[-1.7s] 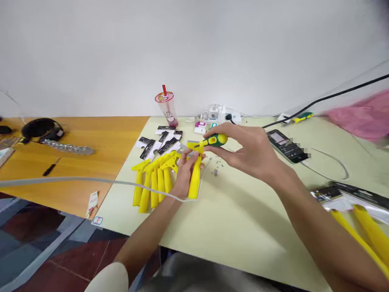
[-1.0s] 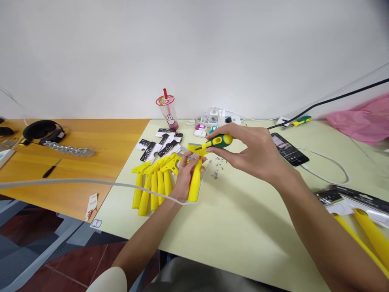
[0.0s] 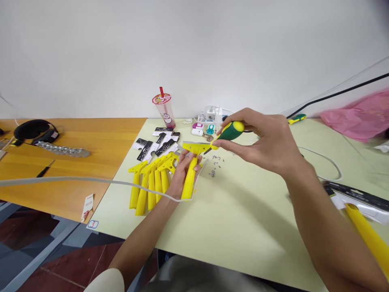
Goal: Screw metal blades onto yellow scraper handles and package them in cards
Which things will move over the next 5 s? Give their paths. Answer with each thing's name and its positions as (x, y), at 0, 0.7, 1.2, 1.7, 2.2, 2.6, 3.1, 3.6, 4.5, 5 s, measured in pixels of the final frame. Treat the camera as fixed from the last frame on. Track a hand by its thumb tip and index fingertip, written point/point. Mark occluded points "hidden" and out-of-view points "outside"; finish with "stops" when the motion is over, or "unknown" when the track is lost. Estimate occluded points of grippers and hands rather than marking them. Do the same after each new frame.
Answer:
green and yellow screwdriver: (226, 135) (222, 137) (218, 140) (214, 144) (214, 142) (213, 140) (213, 141) (226, 142) (221, 156) (230, 148)
right hand: (216, 142)/(221, 129) (213, 148)/(218, 131) (210, 149)/(212, 135) (210, 151)/(208, 144) (207, 149)/(210, 139) (208, 147)/(210, 137) (209, 148)/(209, 141) (218, 150)/(221, 140) (217, 164)/(217, 157) (223, 157)/(226, 149)

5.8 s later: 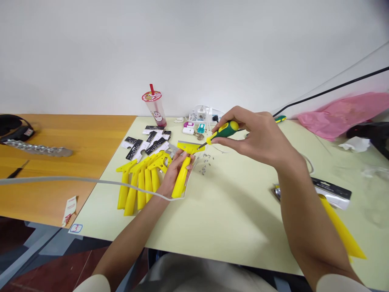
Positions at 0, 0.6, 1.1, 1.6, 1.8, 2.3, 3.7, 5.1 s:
green and yellow screwdriver: (222, 132) (220, 133) (218, 134) (205, 137) (207, 136) (208, 136) (212, 137) (206, 134)
right hand: (213, 141)/(218, 129) (213, 141)/(217, 128) (211, 143)/(214, 131) (201, 144)/(195, 134) (202, 141)/(200, 134) (207, 141)/(199, 136) (208, 142)/(203, 141) (203, 141)/(194, 128)

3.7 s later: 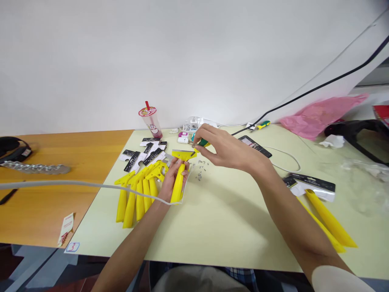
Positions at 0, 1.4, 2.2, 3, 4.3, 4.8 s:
green and yellow screwdriver: (202, 144) (197, 142) (198, 142) (204, 142) (193, 140) (197, 138)
yellow scraper with metal blade: (180, 172) (180, 173) (180, 173) (179, 175) (165, 165) (166, 168)
left hand: (183, 161)/(177, 159) (181, 161)/(177, 160) (181, 161)/(177, 159) (180, 161)/(175, 159) (169, 157)/(160, 160) (166, 160)/(154, 162)
right hand: (199, 148)/(195, 148) (195, 148)/(186, 138) (192, 147)/(191, 141) (187, 148)/(211, 141) (194, 128)/(200, 142) (189, 139)/(193, 138)

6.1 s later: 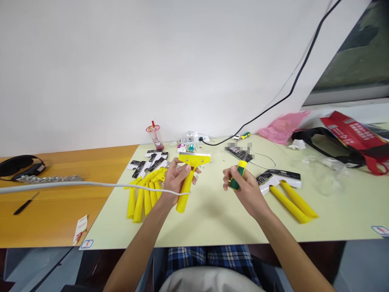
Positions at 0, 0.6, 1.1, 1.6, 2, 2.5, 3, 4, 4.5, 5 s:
green and yellow screwdriver: (238, 174) (245, 159) (315, 141) (280, 122) (266, 100) (294, 98) (255, 105) (241, 117) (243, 118) (240, 112)
yellow scraper with metal blade: (189, 178) (203, 179) (255, 144) (229, 138) (213, 121) (230, 111) (213, 128) (216, 142) (220, 141) (213, 150)
black and white packaging card: (139, 169) (139, 169) (139, 169) (140, 168) (157, 139) (179, 145) (208, 152) (219, 155) (230, 152) (218, 138)
left hand: (192, 166)/(184, 163) (207, 170)/(203, 167) (173, 170)/(172, 169) (146, 169)/(138, 167) (151, 145)/(150, 146) unknown
right hand: (230, 167)/(230, 175) (223, 159)/(237, 163) (282, 134)/(307, 138) (247, 124)/(270, 123) (236, 103)/(255, 104) (261, 95)/(283, 100) (229, 112)/(244, 113) (224, 125)/(236, 123) (225, 125)/(239, 123) (222, 120)/(235, 121)

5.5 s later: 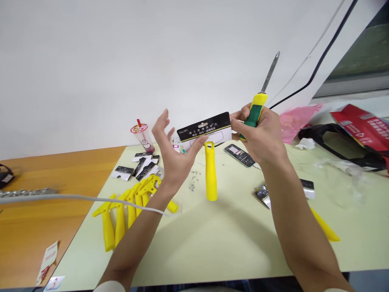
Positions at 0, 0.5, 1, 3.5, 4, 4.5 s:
green and yellow screwdriver: (258, 104) (251, 109) (257, 109) hidden hidden (235, 136)
yellow scraper with metal blade: (210, 162) (203, 158) (207, 158) (190, 154) (192, 150) (198, 164)
black and white packaging card: (205, 132) (200, 137) (207, 143) (211, 144) (206, 134) (206, 142)
left hand: (204, 140)/(185, 113) (212, 140)/(209, 131) (215, 147)/(214, 146) (200, 149)/(214, 139) (209, 144)/(207, 143) (202, 134)/(202, 154)

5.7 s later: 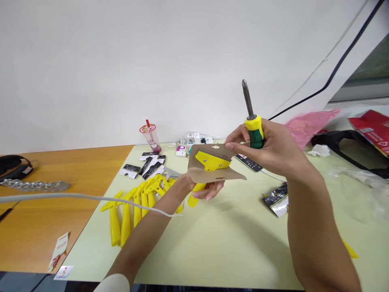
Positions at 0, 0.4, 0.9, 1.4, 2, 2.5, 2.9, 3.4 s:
green and yellow screwdriver: (253, 126) (268, 115) (253, 121) (257, 121) (255, 121) (265, 132) (295, 158) (270, 175)
yellow scraper with metal blade: (205, 172) (215, 155) (214, 161) (216, 163) (208, 162) (223, 176) (258, 203) (268, 215)
black and white packaging card: (214, 162) (226, 136) (225, 141) (230, 145) (212, 140) (231, 154) (262, 178) (259, 191)
left hand: (218, 172)/(217, 190) (215, 146)/(219, 154) (222, 146)/(218, 155) (224, 146)/(221, 151) (222, 149)/(224, 143) (240, 165)/(246, 160) (266, 198)/(269, 194) (137, 188)/(135, 184)
right hand: (227, 145)/(247, 144) (239, 131)/(258, 131) (233, 128)/(244, 136) (232, 139)/(243, 134) (229, 133)/(234, 133) (239, 149)/(256, 146) (268, 171)/(285, 171) (257, 185)/(262, 182)

